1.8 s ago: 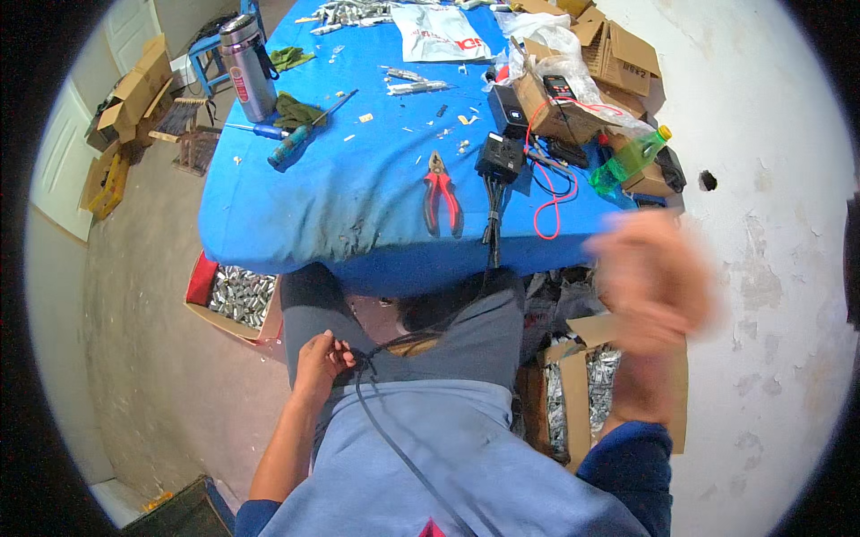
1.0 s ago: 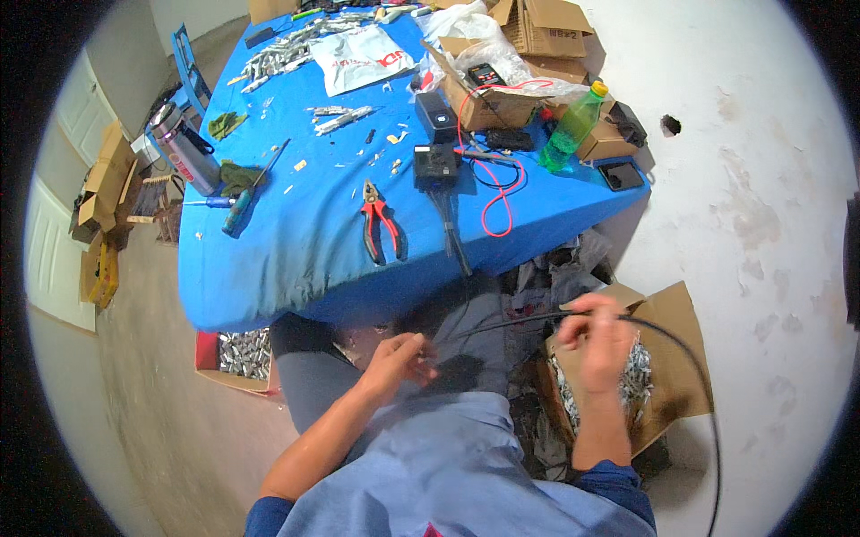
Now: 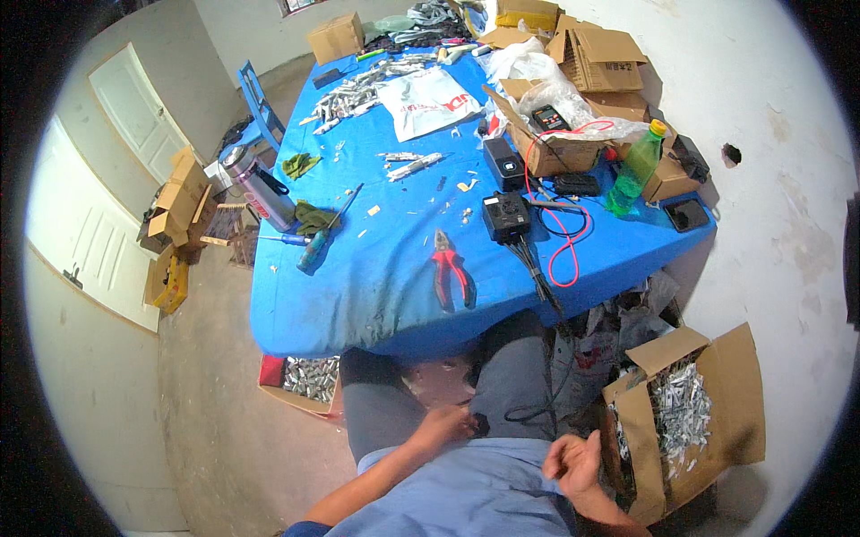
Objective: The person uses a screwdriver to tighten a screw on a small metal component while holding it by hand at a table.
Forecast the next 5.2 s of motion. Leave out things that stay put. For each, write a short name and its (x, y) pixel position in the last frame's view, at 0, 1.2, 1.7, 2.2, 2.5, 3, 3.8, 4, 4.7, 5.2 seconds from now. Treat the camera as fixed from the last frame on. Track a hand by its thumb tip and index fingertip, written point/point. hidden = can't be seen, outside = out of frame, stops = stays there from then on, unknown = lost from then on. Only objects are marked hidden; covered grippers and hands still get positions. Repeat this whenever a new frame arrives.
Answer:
black cable: (571, 396) (546, 326) stops
red-handled pliers: (447, 267) (447, 267) (440, 258) (456, 249) (447, 249) stops
teal-handled screwdriver: (327, 230) (327, 230) (327, 230) (327, 230) (327, 230) (327, 230) (327, 230) (327, 230) (367, 220) (432, 287)
white and metal cylindrical component: (414, 168) (414, 168) (414, 168) (414, 168) (414, 168) (424, 170) (363, 268) (362, 271) (362, 278) (362, 270)
left hand: (465, 410)/(472, 419) (461, 402)/(466, 412) (321, 304)/(332, 317) (334, 289)/(336, 297) (343, 291)/(342, 300) (342, 295)/(343, 304) (358, 295)/(351, 298) (363, 299)/(354, 299) stops
right hand: (598, 431)/(553, 451) (488, 367)/(487, 356) (436, 282)/(451, 255) (458, 256)/(462, 244) (378, 207)/(378, 196) (407, 171)/(417, 170) (367, 278)/(367, 273) (361, 239)/(358, 234) (355, 223)/(361, 222) (458, 311)/(453, 287)

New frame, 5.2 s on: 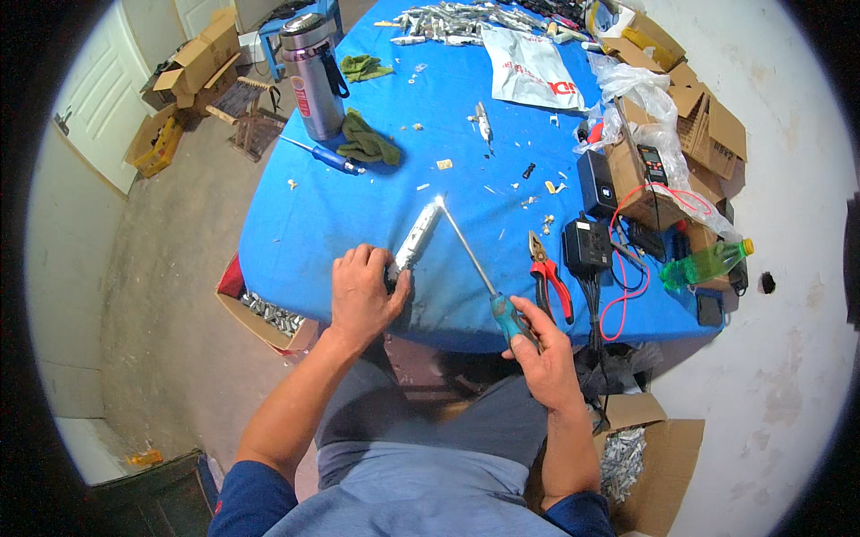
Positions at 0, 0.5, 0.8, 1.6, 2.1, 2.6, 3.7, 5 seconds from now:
teal-handled screwdriver: (492, 293) (497, 303) (498, 299) (499, 275) (506, 264) (500, 271) (514, 265) (481, 247)
white and metal cylindrical component: (415, 238) (417, 236) (416, 236) (418, 233) (415, 232) (415, 232) (418, 230) (454, 290)
left hand: (403, 273)/(389, 262) (407, 269)/(391, 262) (409, 265)/(389, 260) (410, 261)/(392, 257) (411, 260)/(394, 255) (411, 260)/(393, 254) (407, 257)/(391, 253) (436, 355)/(424, 331)
right hand: (517, 335)/(517, 303) (522, 332)/(522, 308) (522, 322)/(517, 303) (525, 300)/(520, 277) (533, 277)/(524, 267) (524, 289)/(519, 263) (523, 296)/(530, 272) (456, 297)/(441, 296)

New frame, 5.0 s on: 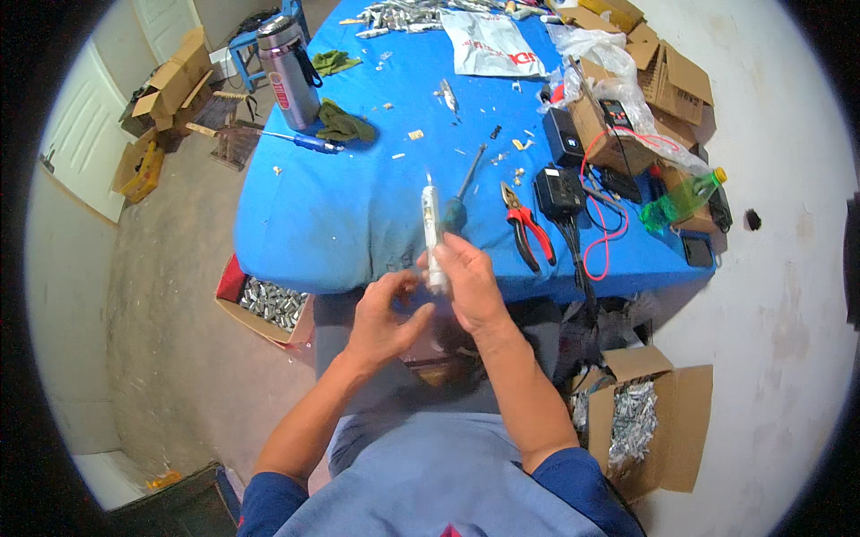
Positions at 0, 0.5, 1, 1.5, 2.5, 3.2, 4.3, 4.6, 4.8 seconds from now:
white and metal cylindrical component: (433, 236) (448, 320) (461, 349) (442, 361) (431, 363) (439, 354) (448, 363) stops
white plastic end piece with wires: hidden hidden hidden hidden (464, 351) (474, 343) (482, 367) (491, 363) (497, 358)
left hand: (426, 307)/(412, 284) (392, 322)/(379, 305) (450, 368)/(434, 356) (436, 376)/(419, 370) (433, 374)/(419, 371) (445, 366)/(429, 371) (454, 375)/(435, 376) (464, 375)/(449, 376) (464, 375)/(453, 378)
right hand: (437, 245)/(423, 248) (468, 315)/(450, 322) (469, 329)/(461, 345) (464, 367)/(472, 349) (465, 362)/(467, 341) (468, 353)/(475, 338) (488, 342)/(465, 353) (505, 339)/(481, 344) (515, 338)/(487, 345)

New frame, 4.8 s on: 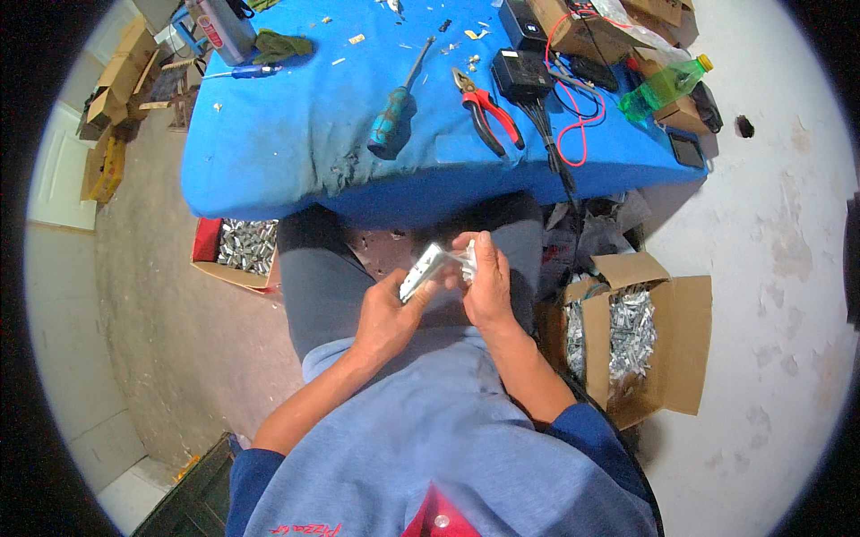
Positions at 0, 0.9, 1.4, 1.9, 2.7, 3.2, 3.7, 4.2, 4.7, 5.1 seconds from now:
white and metal cylindrical component: (421, 270) (392, 258) (373, 245) (391, 255) (399, 259) (410, 255) (449, 264) (412, 276) (403, 271) (397, 267)
white plastic end piece with wires: (469, 260) (485, 277) (479, 293) (665, 324) hidden hidden hidden hidden hidden hidden
left hand: (432, 282)/(423, 289) (381, 255)/(401, 283) (363, 245)/(384, 268) (381, 261)/(395, 282) (390, 259)/(398, 285) (401, 255)/(408, 278) (450, 282)/(440, 305) (427, 291)/(422, 312) (420, 286)/(418, 301) (416, 281)/(416, 291)
right hand: (486, 235)/(456, 246) (512, 245)/(472, 254) (494, 262)/(473, 266) (645, 296)/(680, 293) (708, 343)/(716, 332) (704, 356)/(711, 351) (503, 243)/(481, 231) (435, 247)/(427, 246) (433, 242)/(421, 243) (433, 236)/(419, 237)

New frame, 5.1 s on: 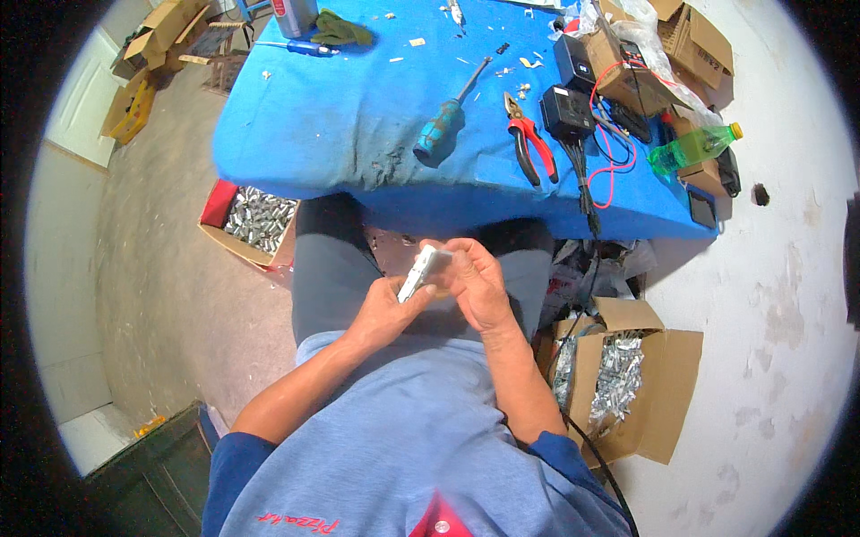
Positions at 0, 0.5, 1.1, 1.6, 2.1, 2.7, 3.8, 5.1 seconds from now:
teal-handled screwdriver: (453, 106) (453, 106) (473, 112) (481, 232) (487, 256) (479, 244) (482, 212) (494, 211)
white and metal cylindrical component: (417, 273) (396, 237) (369, 196) (370, 197) (376, 185) (380, 182) (375, 175) (379, 173)
left hand: (433, 289)/(429, 299) (417, 251)/(412, 271) (370, 201)/(360, 237) (379, 210)/(366, 236) (394, 199)/(378, 221) (398, 196)/(382, 217) (398, 189)/(376, 216) (397, 193)/(375, 213)
right hand: (459, 249)/(444, 248) (473, 149)/(481, 134) (464, 125)/(470, 104) (499, 265)/(492, 236) (517, 297)/(513, 265) (510, 282)/(508, 256) (510, 234)/(505, 214) (524, 234)/(521, 215)

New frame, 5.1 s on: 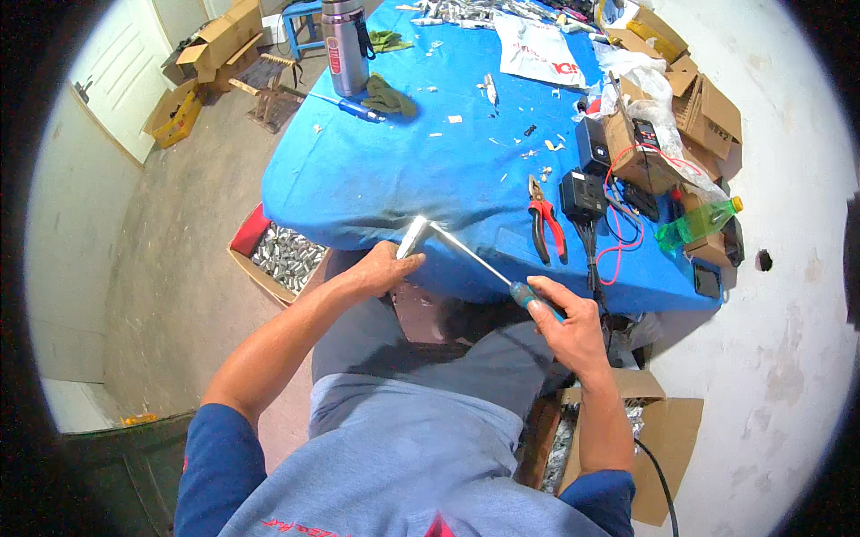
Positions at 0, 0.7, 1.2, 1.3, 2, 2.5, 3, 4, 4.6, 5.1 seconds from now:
teal-handled screwdriver: (509, 283) (501, 286) (498, 286) (500, 284) (494, 271) (500, 263) (498, 264) (502, 265) (494, 276) (497, 269)
left hand: (425, 258)/(403, 274) (428, 258)/(404, 272) (426, 259)/(404, 273) (424, 260)/(403, 273) (421, 253)/(395, 268) (415, 252)/(392, 264) (414, 255)/(391, 267) (411, 255)/(392, 261) stops
right hand: (533, 306)/(532, 289) (521, 308)/(522, 289) (520, 312)/(521, 291) (522, 308)/(522, 289) (516, 294)/(516, 271) (521, 281)/(518, 266) (518, 289)/(518, 267) (524, 288)/(523, 266) (517, 283)/(513, 274) (513, 290)/(515, 274)

